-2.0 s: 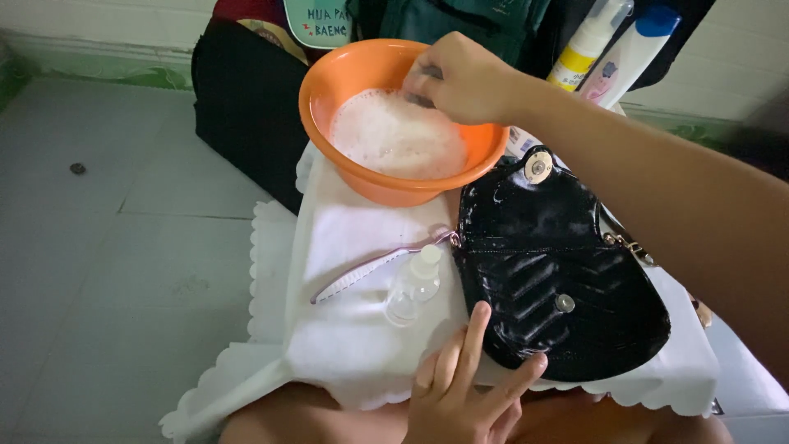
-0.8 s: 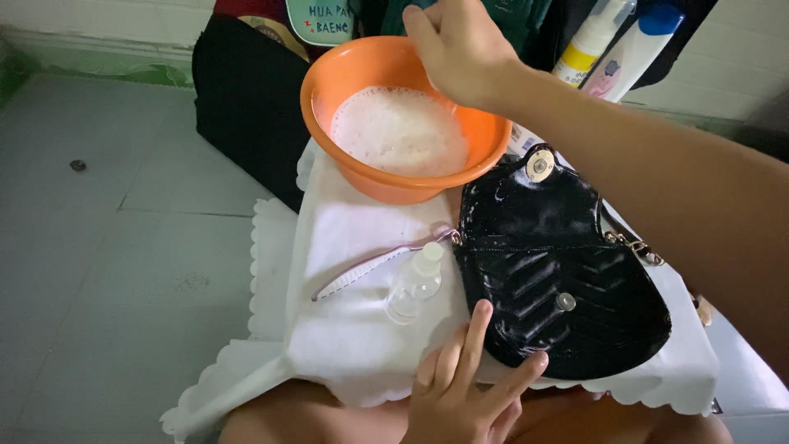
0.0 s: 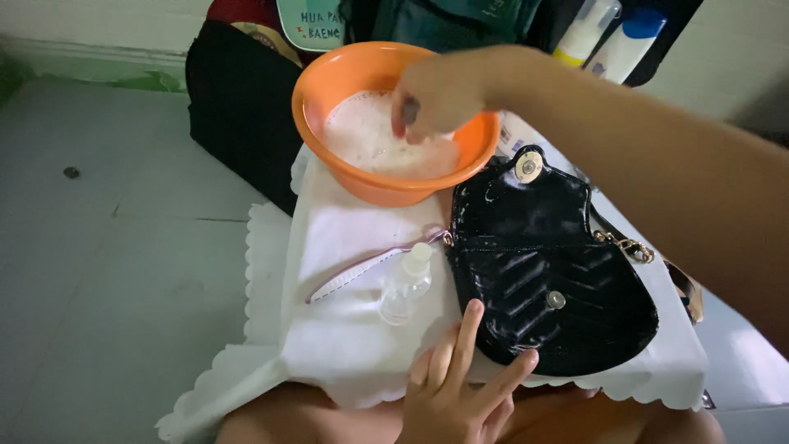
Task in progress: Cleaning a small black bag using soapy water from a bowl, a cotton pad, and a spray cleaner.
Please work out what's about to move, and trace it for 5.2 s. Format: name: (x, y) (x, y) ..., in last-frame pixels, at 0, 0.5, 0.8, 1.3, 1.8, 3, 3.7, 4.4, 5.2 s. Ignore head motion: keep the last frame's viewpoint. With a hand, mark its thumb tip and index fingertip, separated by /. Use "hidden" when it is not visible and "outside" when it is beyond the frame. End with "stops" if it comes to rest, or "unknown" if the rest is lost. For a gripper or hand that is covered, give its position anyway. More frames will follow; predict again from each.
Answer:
small gray cloth pad: (409, 111) (535, 162) (592, 186) (510, 187) (465, 224) (497, 342) (565, 318) (530, 372) (542, 412)
left hand: (506, 380)/(532, 346) (510, 391)/(535, 353) (507, 389)/(530, 355) (505, 397)/(529, 357) (508, 393)/(529, 355) (501, 381)/(517, 363) (507, 390)/(529, 358) (491, 389)/(505, 367) (486, 393)/(454, 360)
right hand: (422, 139)/(409, 138) (514, 192)/(519, 150) (592, 198)/(576, 194) (507, 201)/(506, 179) (479, 232)/(461, 208) (544, 380)/(491, 379) (585, 329)/(543, 306) (549, 407)/(537, 362) (554, 427)/(541, 386)

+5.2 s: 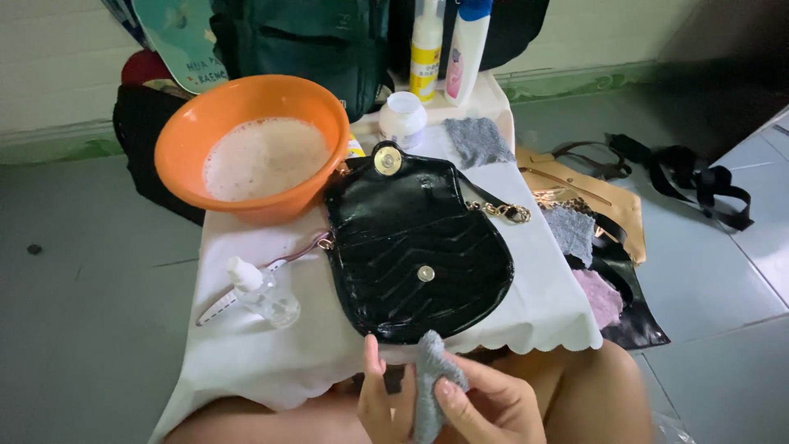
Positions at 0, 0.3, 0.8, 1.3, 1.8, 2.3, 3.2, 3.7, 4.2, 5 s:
small gray cloth pad: (433, 382) (430, 392) (487, 408) (497, 405) (478, 405) (409, 367) (407, 392) (436, 401) (597, 302) (543, 225)
small clear spray bottle: (265, 295) (265, 295) (265, 295) (265, 295) (265, 295) (265, 295) (265, 295) (265, 295) (265, 295) (306, 288)
left hand: (420, 376)/(384, 352) (425, 420)/(365, 358) (498, 403)/(502, 383) (493, 420)/(495, 405) (472, 402)/(471, 383) (410, 387)/(401, 338) (410, 406)/(407, 387) (412, 418)/(406, 406) (279, 351)/(201, 338) (322, 293)/(319, 244)
right hand: (443, 394)/(432, 359) (451, 376)/(442, 354) (496, 314)/(424, 314) (484, 314)/(407, 316) (572, 314)/(440, 274) (561, 329)/(446, 285) (432, 426)/(417, 387) (511, 375)/(493, 383) (599, 301)/(593, 282) (543, 228)/(545, 214)

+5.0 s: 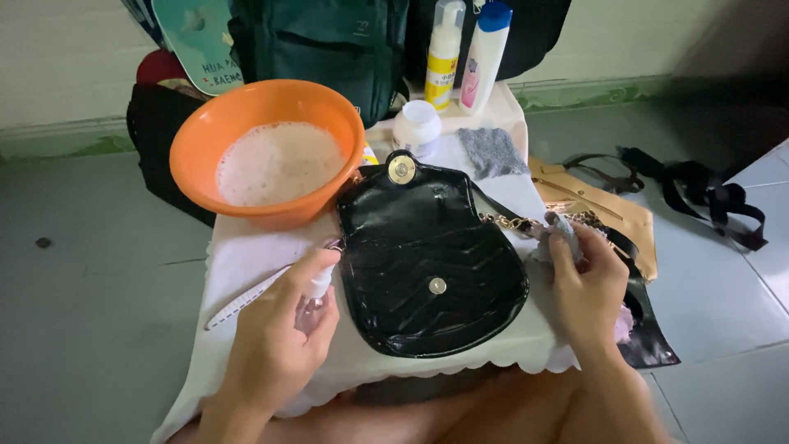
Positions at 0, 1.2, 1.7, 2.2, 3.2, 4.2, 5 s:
small clear spray bottle: (312, 300) (450, 274) (314, 345) (233, 339) (248, 251) (221, 282) (211, 341)
left hand: (328, 304)/(327, 256) (436, 288)/(474, 236) (333, 335)/(313, 288) (258, 326)/(226, 285) (255, 233)/(240, 184) (248, 254)/(201, 223) (253, 329)/(198, 288)

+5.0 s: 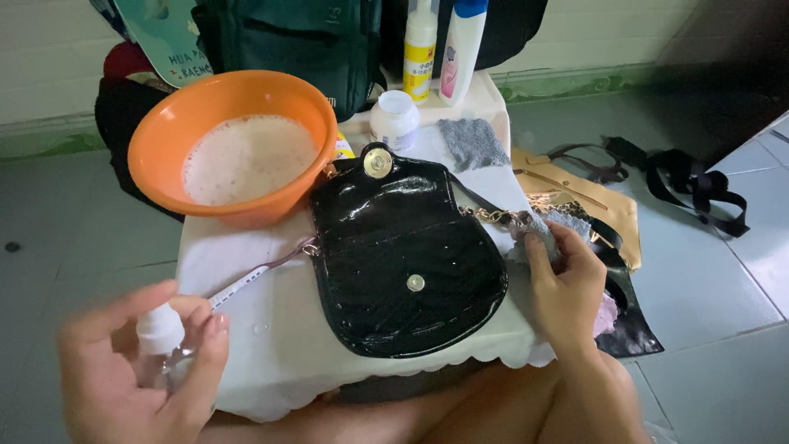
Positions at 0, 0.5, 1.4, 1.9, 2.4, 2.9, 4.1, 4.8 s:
small clear spray bottle: (164, 352) (142, 343) (198, 327) (207, 322) (211, 317) (223, 334) (241, 361) (355, 283)
left hand: (221, 334)/(157, 293) (195, 325)/(127, 289) (244, 294)/(184, 277) (246, 300)/(185, 274) (247, 313)/(184, 254) (243, 326)/(227, 280) (262, 350)/(257, 308) (358, 287)/(381, 247)

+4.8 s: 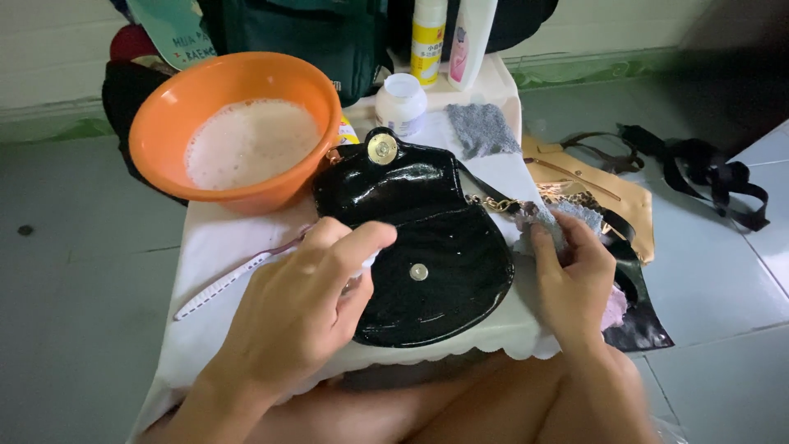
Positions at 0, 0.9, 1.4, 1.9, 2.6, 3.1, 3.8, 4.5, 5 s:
small gray cloth pad: (541, 227) (538, 227) (538, 227) (537, 227) (539, 224) (536, 204) (381, 223) (453, 155) (355, 200)
small clear spray bottle: (357, 270) (279, 210) (258, 204) (262, 215) (256, 243) (203, 277) (222, 281) stops
left hand: (361, 274)/(384, 233) (289, 202)/(286, 155) (270, 190)/(263, 149) (272, 211)/(272, 168) (277, 224)/(263, 197) (245, 254)/(170, 235) (236, 304)/(173, 263) (211, 290)/(178, 260) (214, 284)/(186, 252)
right hand: (539, 233)/(544, 214) (535, 232)/(541, 215) (536, 233)/(542, 215) (536, 232)/(542, 214) (536, 230)/(541, 213) (537, 211)/(538, 189) (393, 233)/(376, 225) (452, 169)/(455, 134) (364, 218)/(365, 195)

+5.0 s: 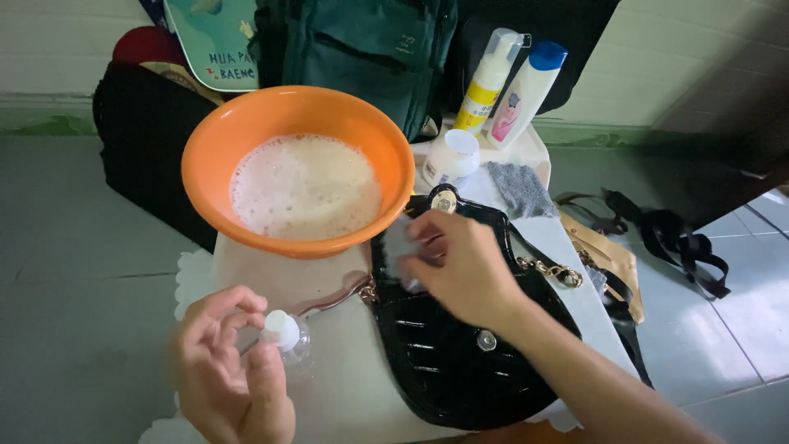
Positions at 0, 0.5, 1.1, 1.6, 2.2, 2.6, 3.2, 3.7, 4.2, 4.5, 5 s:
small gray cloth pad: (403, 250) (515, 218) (507, 253) (471, 415) (484, 350) (490, 347) (499, 355) (507, 361) (487, 429) (489, 325) (449, 378)
left hand: (265, 341)/(232, 301) (252, 343)/(223, 300) (251, 341)/(223, 298) (248, 339)/(224, 300) (252, 336)/(225, 302) stops
right hand: (411, 270)/(412, 247) (515, 226)/(510, 198) (546, 263)/(517, 249) (506, 431)/(471, 409) (531, 363)/(493, 375) (486, 369)/(477, 335) (524, 334)/(489, 330) (528, 379)/(501, 354) (508, 435)/(473, 410) (498, 344)/(482, 316) (472, 378)/(456, 349)

